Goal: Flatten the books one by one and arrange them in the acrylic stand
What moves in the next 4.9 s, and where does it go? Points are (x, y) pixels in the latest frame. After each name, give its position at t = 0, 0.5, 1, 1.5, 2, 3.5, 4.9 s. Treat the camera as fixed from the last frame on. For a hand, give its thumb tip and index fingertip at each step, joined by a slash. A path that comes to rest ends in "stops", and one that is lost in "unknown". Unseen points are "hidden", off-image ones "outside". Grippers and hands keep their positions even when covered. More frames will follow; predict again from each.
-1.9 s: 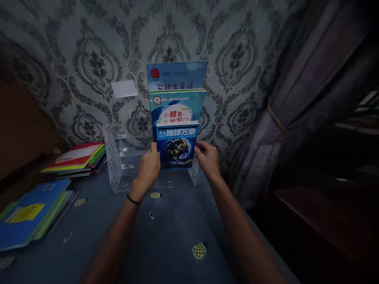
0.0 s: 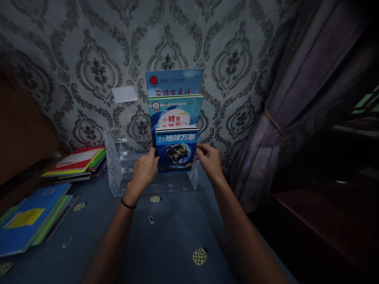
blue book with yellow heart: (30, 217) (30, 217) (30, 217) (30, 217) (22, 217) (69, 279) (110, 257)
left hand: (157, 157)/(157, 155) (157, 157)/(156, 153) (148, 168)/(150, 160) (71, 199)/(71, 192) (46, 217)/(38, 216) outside/(122, 268) (79, 263)/(90, 242)
right hand: (196, 149)/(191, 146) (198, 147)/(194, 143) (207, 140)/(203, 134) (122, 213)/(114, 215) (115, 253)/(103, 258) (111, 245)/(107, 235) (114, 255)/(113, 232)

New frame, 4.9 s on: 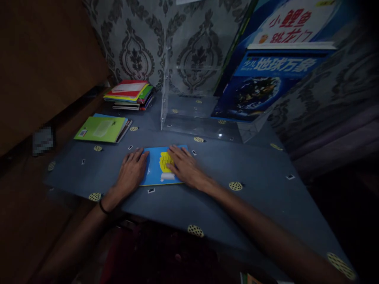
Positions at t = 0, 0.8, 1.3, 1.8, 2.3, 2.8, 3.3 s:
blue book with yellow heart: (164, 165) (165, 165) (169, 144) (181, 171) (180, 173) (180, 172) (180, 170)
left hand: (143, 161)/(148, 153) (151, 184)/(158, 172) (138, 145)/(138, 155) (157, 168)/(152, 174) (164, 153)/(164, 147) (169, 156)/(171, 148) (193, 203)/(216, 200)
right hand: (166, 165)/(164, 152) (176, 162)/(174, 151) (206, 143)/(192, 141) (185, 152)/(189, 157) (174, 157)/(167, 150) (187, 150)/(179, 143) (184, 152)/(178, 143)

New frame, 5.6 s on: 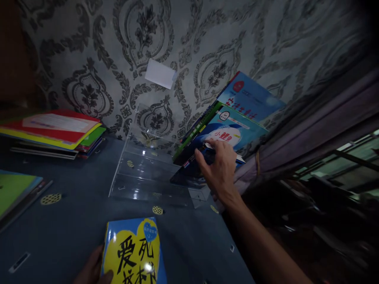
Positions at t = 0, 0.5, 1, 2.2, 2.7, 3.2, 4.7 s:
blue book with yellow heart: hidden hidden (129, 275) outside stops
dark blue book with Earth cover: (198, 167) (197, 168) (202, 170) (208, 171) (211, 170) (207, 169) (208, 172)
lime green book: (12, 192) (12, 192) (12, 192) (12, 192) (12, 192) (12, 192) outside
right hand: (196, 150)/(202, 144) (198, 150)/(202, 146) (211, 158)/(222, 143) (214, 183)/(219, 171) unknown

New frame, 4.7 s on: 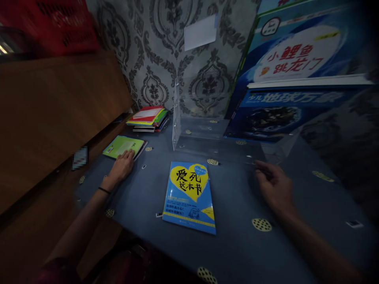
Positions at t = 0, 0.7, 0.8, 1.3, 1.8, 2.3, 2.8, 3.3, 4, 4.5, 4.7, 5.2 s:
left hand: (132, 160)/(135, 153) (120, 151)/(123, 144) (124, 159)/(130, 153) (175, 176)/(178, 168) (176, 178)/(179, 170) (187, 183)/(194, 175) (197, 226)/(215, 233) (176, 181)/(184, 174) (173, 177)/(181, 171) (171, 176)/(176, 169) (172, 175)/(176, 165) (183, 179)/(182, 175)
right hand: (256, 171)/(253, 163) (254, 171)/(248, 166) (255, 171)/(249, 165) (186, 184)/(178, 178) (191, 178)/(190, 167) (206, 175)/(199, 166) (203, 177)/(199, 166) (193, 184)/(188, 179) (169, 238)/(158, 228) (210, 231)/(207, 234) (203, 205)/(200, 203) (202, 200)/(200, 186)

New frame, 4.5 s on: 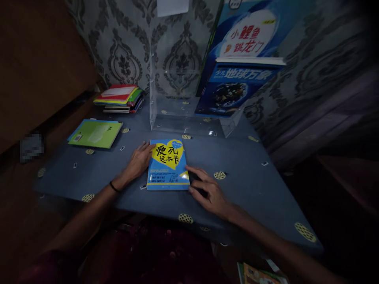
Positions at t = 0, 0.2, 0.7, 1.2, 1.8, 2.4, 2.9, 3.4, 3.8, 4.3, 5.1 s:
blue book with yellow heart: (168, 164) (167, 165) (169, 165) (165, 159) (166, 164) (166, 164) (164, 163) (166, 162) (162, 160) (163, 161) (173, 140)
left hand: (151, 152)/(156, 146) (153, 151)/(155, 142) (164, 150)/(162, 148) (167, 178)/(183, 168) (142, 145)/(149, 141) (139, 143)/(144, 134) (146, 148)/(147, 138) (162, 150)/(167, 144) (179, 191)/(191, 185) (159, 175)/(171, 168) (151, 133)/(155, 137)
right hand: (188, 186)/(185, 189) (181, 170)/(179, 169) (180, 166)/(178, 155) (193, 133)/(181, 139) (177, 154)/(171, 152) (146, 155)/(144, 152) (171, 151)/(167, 149) (193, 154)/(186, 150) (194, 156)/(186, 151) (193, 154)/(186, 149) (187, 147)/(183, 144)

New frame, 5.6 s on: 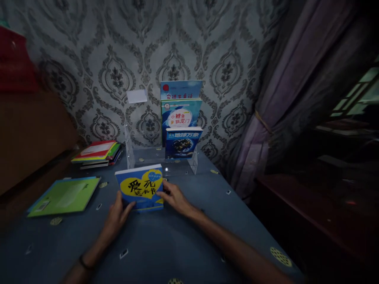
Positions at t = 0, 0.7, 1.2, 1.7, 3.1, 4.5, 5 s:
blue book with yellow heart: (141, 190) (155, 173) (185, 123) (184, 131) (183, 140) stops
left hand: (134, 200)/(129, 192) (146, 183)/(144, 176) (172, 135)/(169, 131) (174, 140)/(170, 140) (171, 146)/(169, 145) (169, 142)/(167, 132) (167, 144)/(167, 131)
right hand: (154, 193)/(155, 191) (168, 182)/(167, 181) (194, 134)/(192, 130) unknown

